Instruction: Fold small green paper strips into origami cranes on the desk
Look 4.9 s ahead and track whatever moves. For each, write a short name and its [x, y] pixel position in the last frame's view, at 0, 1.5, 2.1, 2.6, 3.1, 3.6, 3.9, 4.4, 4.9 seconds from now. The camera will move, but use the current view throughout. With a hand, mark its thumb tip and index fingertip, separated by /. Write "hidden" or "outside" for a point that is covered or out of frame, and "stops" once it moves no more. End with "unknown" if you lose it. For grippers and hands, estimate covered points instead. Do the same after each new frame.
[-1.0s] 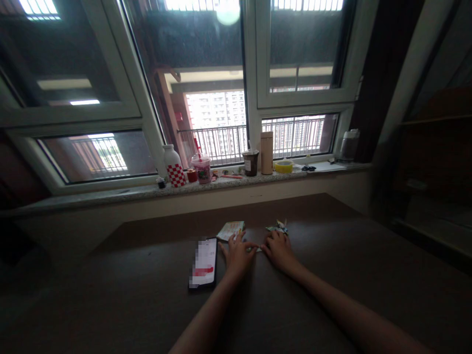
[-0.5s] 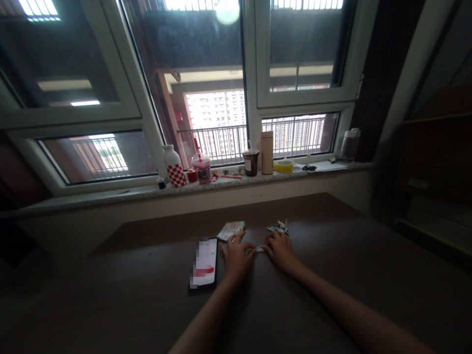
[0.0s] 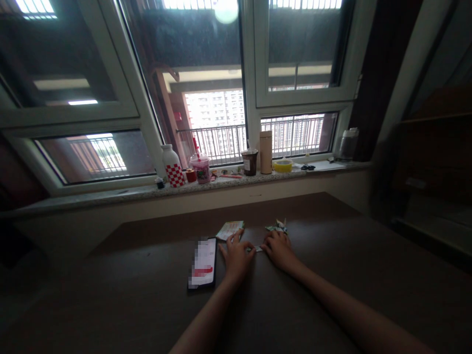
small green patterned origami paper: [258, 249] [260, 248] [261, 248] [259, 241] [261, 240] stops
left hand: [254, 250]/[254, 251] [258, 251]/[258, 248] [258, 252]/[259, 248] [254, 243]/[255, 245] [258, 245]/[261, 245] stops

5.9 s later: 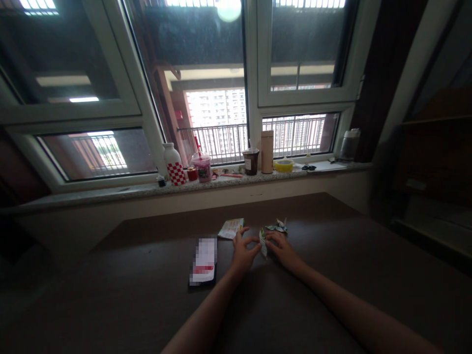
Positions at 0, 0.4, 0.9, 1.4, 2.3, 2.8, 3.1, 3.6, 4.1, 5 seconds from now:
right hand: [266, 242]/[264, 243] [265, 242]/[264, 244] [265, 241]/[264, 244] [267, 237]/[264, 237] [266, 239]/[269, 242] [266, 238]/[266, 239] [264, 240]/[264, 241] [264, 240]/[264, 241] [264, 240]/[265, 241] [266, 241]/[271, 237]

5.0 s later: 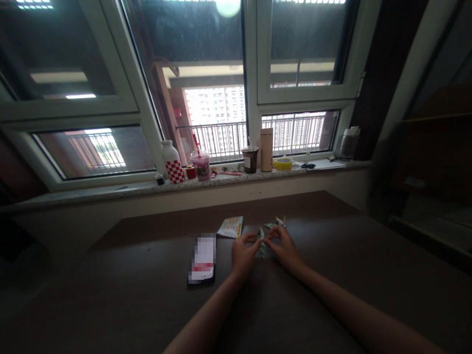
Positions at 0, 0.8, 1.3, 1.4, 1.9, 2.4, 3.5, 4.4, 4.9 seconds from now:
small green patterned origami paper: [262, 241] [260, 241] [262, 241] [262, 241] [261, 239] [262, 242] [263, 247] [262, 247] [263, 250]
left hand: [261, 240]/[258, 235] [258, 239]/[255, 235] [260, 240]/[256, 234] [260, 240]/[257, 234] [261, 238]/[260, 238] [258, 236]/[257, 236] [258, 238]/[256, 232] [258, 247]/[260, 246] [261, 250]/[262, 246]
right hand: [265, 239]/[270, 234] [262, 240]/[264, 238] [264, 239]/[262, 234] [263, 240]/[262, 237] [262, 240]/[264, 240] [262, 241]/[264, 242] [262, 243]/[263, 244] [262, 248]/[264, 247] [264, 251]/[266, 251]

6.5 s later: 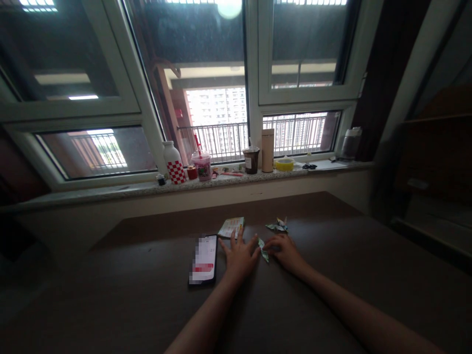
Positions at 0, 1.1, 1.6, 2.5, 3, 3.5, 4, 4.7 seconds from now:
small green patterned origami paper: [263, 251] [265, 244] [263, 242] [265, 243] [264, 244] [263, 243] [261, 243] [263, 237]
left hand: [259, 248]/[257, 236] [263, 246]/[263, 244] [261, 242]/[262, 241] [263, 240]/[264, 241] [262, 240]/[262, 244] [263, 241]/[260, 235] stops
right hand: [268, 250]/[263, 249] [268, 241]/[266, 242] [266, 239]/[266, 240] [268, 239]/[267, 240] [265, 240]/[266, 240] [264, 239]/[267, 240] [266, 243]/[266, 241] [266, 238]/[269, 241]

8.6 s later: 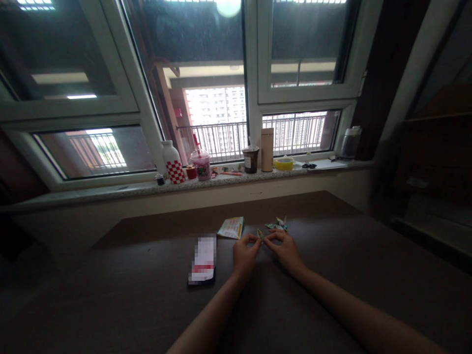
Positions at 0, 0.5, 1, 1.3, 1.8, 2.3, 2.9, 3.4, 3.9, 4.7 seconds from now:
right hand: [264, 238]/[265, 241] [265, 239]/[270, 235] [265, 242]/[266, 241] [267, 245]/[267, 245] [268, 247]/[268, 247] [268, 248]/[268, 248] [264, 246]/[265, 245] [264, 240]/[264, 238] stops

